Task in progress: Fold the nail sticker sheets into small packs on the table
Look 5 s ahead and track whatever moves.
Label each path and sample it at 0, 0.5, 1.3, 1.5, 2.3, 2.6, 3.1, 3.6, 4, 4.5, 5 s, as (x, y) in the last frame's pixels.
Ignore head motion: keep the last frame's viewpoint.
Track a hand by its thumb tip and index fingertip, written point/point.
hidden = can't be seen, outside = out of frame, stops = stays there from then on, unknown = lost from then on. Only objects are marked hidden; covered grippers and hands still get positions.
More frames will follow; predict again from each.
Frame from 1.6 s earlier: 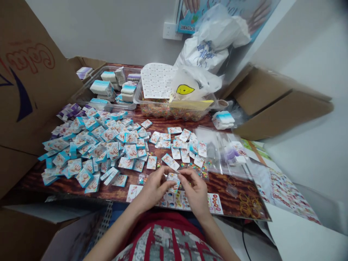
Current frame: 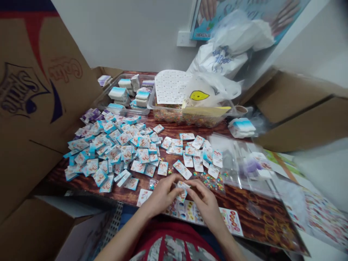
small white and blue nail sticker box: (182, 190) (110, 124) hidden hidden hidden hidden hidden hidden hidden hidden hidden
small white and blue nail sticker box: (183, 170) (183, 170) (183, 170) (183, 170) (183, 170) (183, 170) (183, 170) (183, 170) (183, 170) (186, 168) (187, 180)
colorful nail sticker sheet: (188, 210) (188, 210) (187, 197) (190, 190) (183, 207) (180, 188) (185, 186) (181, 182) (187, 186) (198, 190) (204, 177)
tiny bag of colorful beads: hidden hidden hidden hidden hidden hidden hidden (206, 181) (191, 184) (203, 190) (206, 177)
left hand: (180, 186)/(183, 179) (121, 128)/(116, 119) (174, 183)/(178, 180) (181, 184)/(183, 181) (188, 189)/(188, 194) (177, 177)/(174, 182) (185, 187)/(185, 188) (184, 183)/(182, 186) (188, 190)/(189, 192) (181, 168)/(189, 167) (190, 181)/(188, 183)
right hand: (187, 187)/(184, 183) (193, 197)/(190, 199) (190, 196)/(195, 206) (198, 191)/(203, 202) (185, 189)/(182, 190) (182, 191)/(184, 197) (192, 184)/(188, 188) (204, 184)/(206, 186) (187, 187)/(187, 185) (202, 189)/(205, 191) (206, 177)/(208, 181)

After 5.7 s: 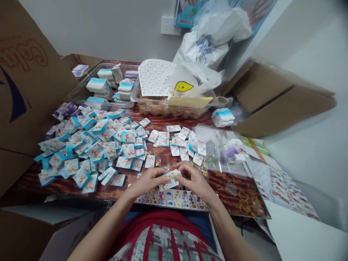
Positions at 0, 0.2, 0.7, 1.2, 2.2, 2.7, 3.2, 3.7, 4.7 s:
small white and blue nail sticker box: (170, 181) (172, 182) (174, 179) (173, 170) (175, 178) (175, 183) (174, 182) (142, 161) hidden
colorful nail sticker sheet: (173, 198) (173, 198) (173, 198) (173, 198) (173, 198) (173, 198) (173, 198) (173, 198) (168, 189)
left hand: (170, 179)/(174, 180) (173, 181)/(174, 183) (173, 177)/(173, 179) (173, 170)/(173, 171) (175, 178)/(171, 167) (175, 184)/(175, 170) (174, 182)/(177, 169) (139, 163)/(140, 154) (139, 175)/(141, 165)
right hand: (177, 176)/(181, 177) (178, 178)/(182, 180) (179, 175)/(180, 180) (176, 171)/(172, 170) (179, 170)/(178, 174) (179, 175)/(181, 178) (179, 175)/(176, 175) (176, 175)/(173, 172) (180, 185)/(183, 192)

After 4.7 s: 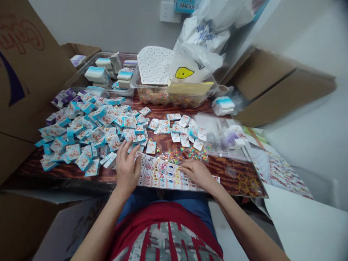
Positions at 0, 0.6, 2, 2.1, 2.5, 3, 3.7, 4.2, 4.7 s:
colorful nail sticker sheet: (169, 173) (171, 179) (161, 169) (160, 169) (168, 170) (175, 172) (183, 166) (179, 153) (175, 158)
tiny bag of colorful beads: hidden hidden (171, 156) (171, 158) (169, 167) (181, 171) (189, 168) hidden hidden
small white and blue nail sticker box: hidden hidden hidden hidden hidden hidden (164, 134) (167, 153) (168, 159)
left hand: (140, 156)/(142, 146) (166, 184)/(176, 175) (162, 168)/(161, 173) (162, 168)/(160, 174) (170, 171)/(171, 176) (159, 134)/(162, 132) (157, 138)/(161, 129) (161, 160)/(171, 149) (157, 163)/(170, 152)
right hand: (180, 168)/(183, 174) (182, 174)/(174, 169) (172, 154)/(170, 154) (174, 152)/(171, 156) (174, 170)/(173, 172) (178, 173)/(181, 173) (187, 168)/(189, 167) (181, 152)/(185, 153) (176, 157)/(176, 160)

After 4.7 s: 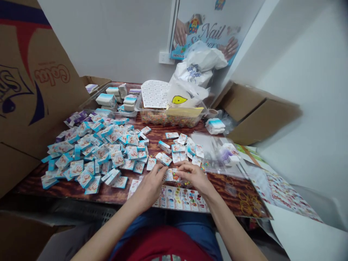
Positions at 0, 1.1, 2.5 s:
small white and blue nail sticker box: (169, 175) (176, 178) (174, 177)
left hand: (159, 179)/(171, 168) (175, 181)/(174, 168) (171, 182)/(172, 176)

